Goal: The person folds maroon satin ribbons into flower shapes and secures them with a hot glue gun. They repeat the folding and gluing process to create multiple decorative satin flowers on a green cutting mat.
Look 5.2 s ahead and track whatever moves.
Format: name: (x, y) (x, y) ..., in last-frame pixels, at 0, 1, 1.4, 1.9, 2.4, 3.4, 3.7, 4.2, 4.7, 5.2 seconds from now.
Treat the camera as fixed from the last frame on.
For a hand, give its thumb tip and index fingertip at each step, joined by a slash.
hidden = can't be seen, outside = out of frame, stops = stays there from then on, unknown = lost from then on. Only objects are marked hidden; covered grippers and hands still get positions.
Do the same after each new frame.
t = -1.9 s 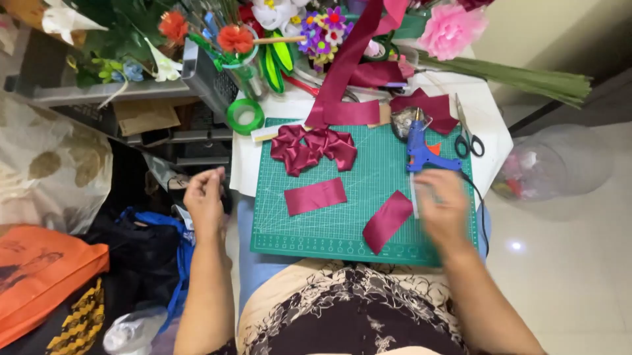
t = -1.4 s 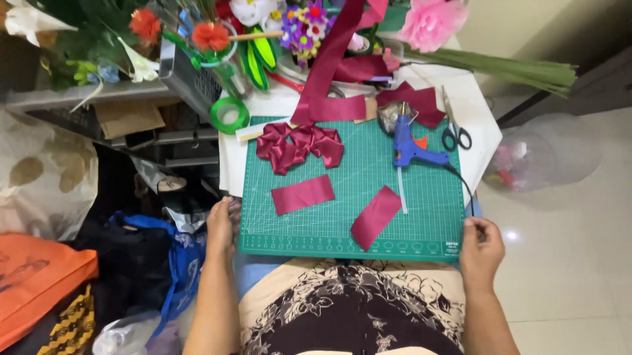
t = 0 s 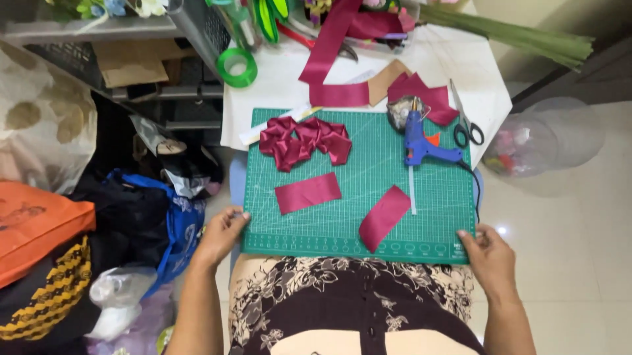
maroon satin ribbon piece: (384, 218) (371, 200) (355, 186) (341, 168) (338, 167) (365, 208) (367, 212) stops
blue hot glue gun: (420, 143) (420, 143) (420, 143) (420, 143) (420, 143) (430, 195) (421, 197) stops
left hand: (246, 215)/(250, 216) (341, 182)/(331, 159) (357, 179)/(357, 172) (346, 169)/(347, 175) (339, 167)/(341, 176) (365, 210)/(369, 179) stops
right hand: (462, 233)/(470, 229) (383, 196)/(378, 193) (384, 168)/(386, 149) (376, 181)/(377, 171) (373, 190)/(373, 183) (423, 207)/(420, 200) (415, 207)/(413, 207) (413, 209)/(413, 216) (414, 209)/(413, 214) (418, 211)/(414, 210)

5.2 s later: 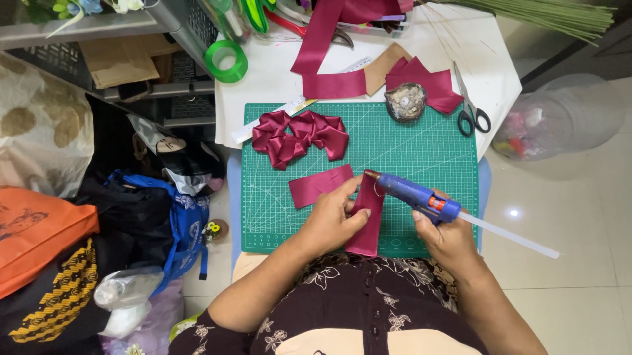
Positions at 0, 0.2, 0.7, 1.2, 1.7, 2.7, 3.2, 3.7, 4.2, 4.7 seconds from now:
maroon satin ribbon piece: (367, 214) (367, 214) (367, 214) (368, 215) (329, 155) (324, 155) (324, 156) (316, 156) (319, 153) (314, 149)
blue hot glue gun: (420, 198) (420, 199) (420, 199) (429, 198) (415, 219) (398, 223) (396, 222) (401, 206) (409, 121) (410, 135)
left hand: (365, 214)/(369, 179) (366, 214)/(369, 179) (365, 214)/(368, 179) (365, 215)/(369, 180) (328, 156)/(330, 150) (323, 157)/(326, 152) (323, 157)/(327, 153) (316, 150)/(316, 153) (317, 153)/(315, 155) (309, 151)/(307, 155)
right hand: (418, 211)/(414, 209) (416, 210)/(417, 218) (417, 211)/(419, 220) (417, 207)/(414, 226) (409, 233)/(405, 225) (393, 231)/(396, 229) (392, 230)/(396, 229) (399, 222)/(407, 214) (427, 135)/(418, 108) (424, 151)/(429, 119)

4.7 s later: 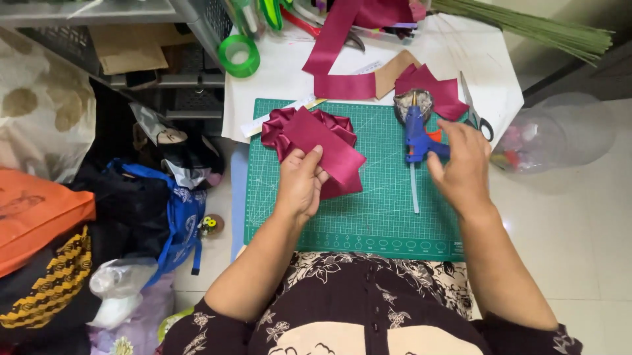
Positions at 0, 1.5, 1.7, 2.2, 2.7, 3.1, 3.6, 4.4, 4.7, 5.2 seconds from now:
maroon satin ribbon piece: (325, 147) (337, 146) (336, 146) (334, 146) (329, 158) (329, 155) (335, 152) (362, 164) (360, 165) (366, 181)
left hand: (320, 149)/(318, 152) (341, 161)/(344, 151) (341, 160)/(344, 151) (341, 160)/(343, 152) (352, 169)/(342, 161) (349, 163)/(331, 149) (353, 168)/(331, 144) (370, 189)/(351, 154) (362, 184)/(347, 154) (362, 199)/(360, 171)
right hand: (430, 155)/(438, 125) (362, 164)/(371, 165) (362, 163)/(369, 163) (359, 163)/(369, 162) (354, 173)/(363, 162) (356, 179)/(357, 180) (360, 179)/(361, 183) (369, 178)/(371, 185) (390, 173)/(374, 171) (381, 166)/(386, 153)

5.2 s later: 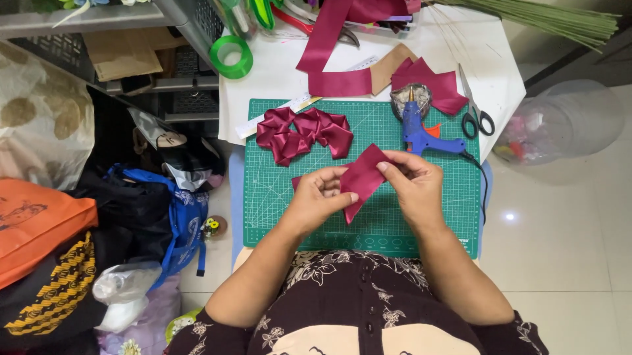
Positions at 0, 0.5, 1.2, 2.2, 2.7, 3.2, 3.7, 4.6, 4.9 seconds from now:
maroon satin ribbon piece: (361, 179) (361, 177) (349, 180) (351, 178) (347, 176) (352, 179) (360, 196) (354, 171) (343, 161)
left hand: (358, 198)/(355, 169) (356, 174)/(362, 164) (349, 169)/(359, 165) (352, 169)/(360, 164) (362, 186)/(357, 164) (364, 190)/(352, 153) (356, 182)/(357, 162) (354, 187)/(345, 158) (345, 178)/(334, 154)
right hand: (376, 164)/(381, 150) (378, 167)/(380, 152) (376, 181)/(365, 180) (376, 182)/(365, 178) (374, 190)/(357, 176) (366, 185)/(377, 156) (377, 191)/(379, 159) (431, 154)/(435, 124) (429, 160)/(430, 130)

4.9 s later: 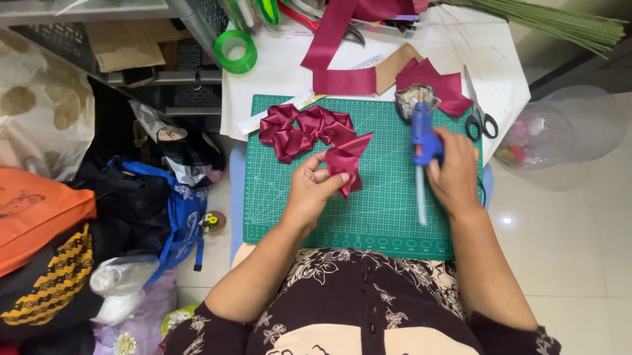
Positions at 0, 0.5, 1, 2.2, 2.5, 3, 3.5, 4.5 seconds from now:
blue hot glue gun: (425, 137) (402, 204) (400, 202) (403, 202) (414, 193) (416, 190) (417, 191) (419, 113)
left hand: (348, 176)/(337, 152) (347, 169)/(336, 149) (350, 171)/(338, 147) (348, 170)/(335, 144) (353, 174)/(342, 150) (357, 177)/(350, 155) (357, 178)/(351, 157) (350, 169)/(341, 153)
right hand: (432, 161)/(435, 130) (398, 217)/(399, 207) (396, 211)/(398, 207) (401, 212)/(402, 210) (409, 204)/(411, 203) (410, 201)/(414, 209) (410, 203)/(417, 212) (427, 136)/(433, 103)

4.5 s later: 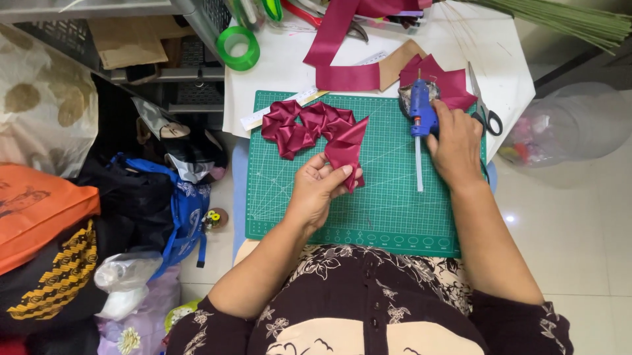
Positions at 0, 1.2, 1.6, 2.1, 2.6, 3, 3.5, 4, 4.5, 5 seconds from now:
maroon satin ribbon piece: (347, 148) (356, 156) (362, 157) (363, 158) (368, 165) (378, 171) (366, 177) (370, 185) (373, 203) (366, 210)
left hand: (352, 168)/(344, 152) (358, 174)/(353, 160) (362, 175)/(356, 159) (362, 177)/(355, 155) (363, 185)/(360, 157) (372, 198)/(361, 159) (356, 198)/(346, 160) (360, 211)/(351, 171) (370, 203)/(369, 180) (367, 208)/(368, 183)
right hand: (430, 135)/(436, 101) (365, 190)/(365, 189) (369, 180)/(371, 178) (367, 179)/(377, 178) (365, 187)/(374, 181) (367, 191)/(376, 188) (372, 226)/(369, 194) (400, 183)/(393, 176) (382, 190)/(384, 182) (372, 196)/(377, 186)

